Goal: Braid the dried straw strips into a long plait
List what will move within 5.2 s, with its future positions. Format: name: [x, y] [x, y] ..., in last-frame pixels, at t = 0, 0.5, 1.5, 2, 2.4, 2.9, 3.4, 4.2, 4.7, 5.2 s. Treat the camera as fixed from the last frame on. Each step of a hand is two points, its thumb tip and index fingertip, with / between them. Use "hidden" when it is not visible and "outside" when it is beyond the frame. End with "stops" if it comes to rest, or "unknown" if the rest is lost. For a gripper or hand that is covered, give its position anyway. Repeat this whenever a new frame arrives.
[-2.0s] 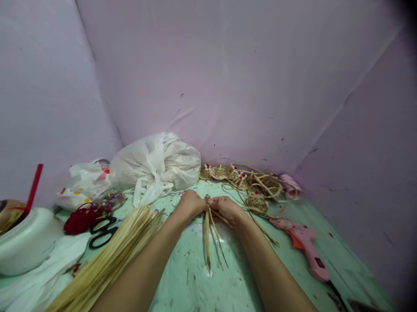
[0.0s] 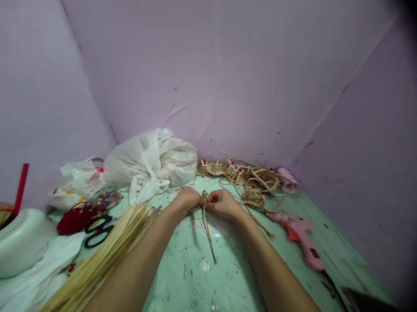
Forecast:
left hand: [205, 203]/[200, 202] [202, 205]/[204, 205] [208, 205]/[207, 207] unknown
right hand: [207, 206]/[207, 207] [210, 203]/[209, 207] [208, 204]/[210, 204] [208, 208]/[207, 207] [210, 207]/[209, 210] [211, 196]/[212, 201] [205, 206]/[207, 209] [208, 209]/[209, 208] [208, 211]/[206, 212] [209, 213]/[209, 214]

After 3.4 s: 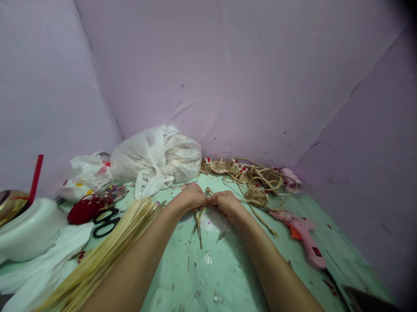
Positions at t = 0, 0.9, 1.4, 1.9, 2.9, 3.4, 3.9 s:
straw plait with loose ends: [207, 198] [208, 200] [209, 200] [209, 200] [207, 200] [206, 200] [217, 204]
left hand: [203, 205]/[205, 207] [202, 194]/[206, 196] [209, 203]/[209, 207] [210, 203]/[209, 205] [203, 206]/[205, 206] [201, 207]/[202, 210] [213, 204]/[211, 206]
right hand: [208, 202]/[210, 205] [212, 205]/[212, 204] [212, 207]/[210, 208] [213, 209]/[212, 210] [210, 205]/[211, 206] stops

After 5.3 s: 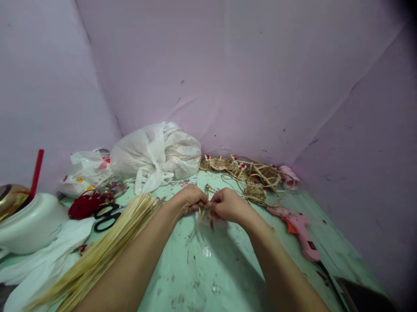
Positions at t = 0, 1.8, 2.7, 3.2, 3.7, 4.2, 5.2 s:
straw plait with loose ends: [207, 201] [208, 200] [209, 198] [209, 199] [208, 199] [217, 196] [209, 199]
long dried straw strip: [289, 260] [289, 260] hidden hidden [217, 251] [222, 249] [233, 236]
left hand: [208, 203]/[203, 201] [215, 205]/[211, 205] [210, 203]/[205, 205] [209, 205]/[207, 206] [205, 205]/[207, 207] [212, 215]/[214, 212] [207, 203]/[207, 203]
right hand: [210, 206]/[210, 212] [311, 245]/[311, 251] [220, 201]/[213, 199] [213, 204]/[211, 205] stops

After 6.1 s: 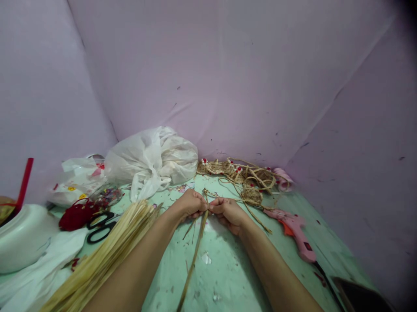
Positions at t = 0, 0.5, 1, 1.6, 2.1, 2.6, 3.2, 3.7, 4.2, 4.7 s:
long dried straw strip: [194, 258] [194, 254] [191, 269] [181, 259] [178, 260] [178, 248] [174, 251] [180, 254] [184, 265] [185, 270]
left hand: [207, 208]/[207, 210] [201, 210]/[204, 212] [214, 213]/[213, 212] [205, 213]/[209, 214] [204, 215]/[207, 216] [206, 212]/[206, 213] [208, 210]/[204, 213] [203, 208]/[201, 215] [203, 225]/[200, 229] [199, 226]/[199, 233]
right hand: [209, 208]/[212, 206] [206, 208]/[209, 211] [210, 209]/[212, 211] [209, 212]/[209, 211] [209, 211]/[209, 210] [214, 213]/[212, 216] [212, 204]/[210, 207] [210, 209]/[212, 211] [209, 209]/[210, 213] [209, 211]/[209, 213]

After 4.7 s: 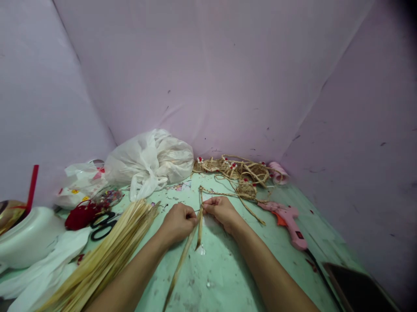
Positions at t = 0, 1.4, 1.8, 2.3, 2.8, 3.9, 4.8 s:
long dried straw strip: [180, 262] [211, 265] [233, 242] hidden hidden hidden hidden
flat dried straw strip: hidden hidden hidden hidden hidden [134, 241] [155, 231]
left hand: [194, 221]/[194, 227] [204, 214]/[204, 222] [198, 203]/[201, 202] [199, 212]/[198, 213] [198, 210]/[198, 211] [153, 209]/[154, 211] [182, 193]/[180, 198]
right hand: [203, 207]/[203, 209] [205, 207]/[206, 207] [206, 208]/[206, 209] [207, 210]/[203, 211] [199, 214]/[201, 218] [199, 208]/[200, 211] [201, 207]/[201, 211]

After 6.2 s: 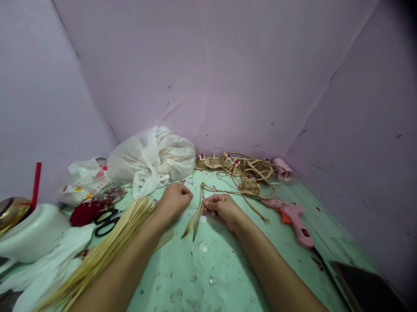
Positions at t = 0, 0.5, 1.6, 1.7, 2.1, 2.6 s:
flat dried straw strip: [166, 237] [165, 227] [165, 227] [165, 227] [165, 227] [149, 236]
left hand: [192, 197]/[191, 202] [207, 214]/[206, 215] [206, 209]/[207, 210] [205, 211]/[203, 214] [184, 248]/[177, 248] [170, 189]/[166, 193]

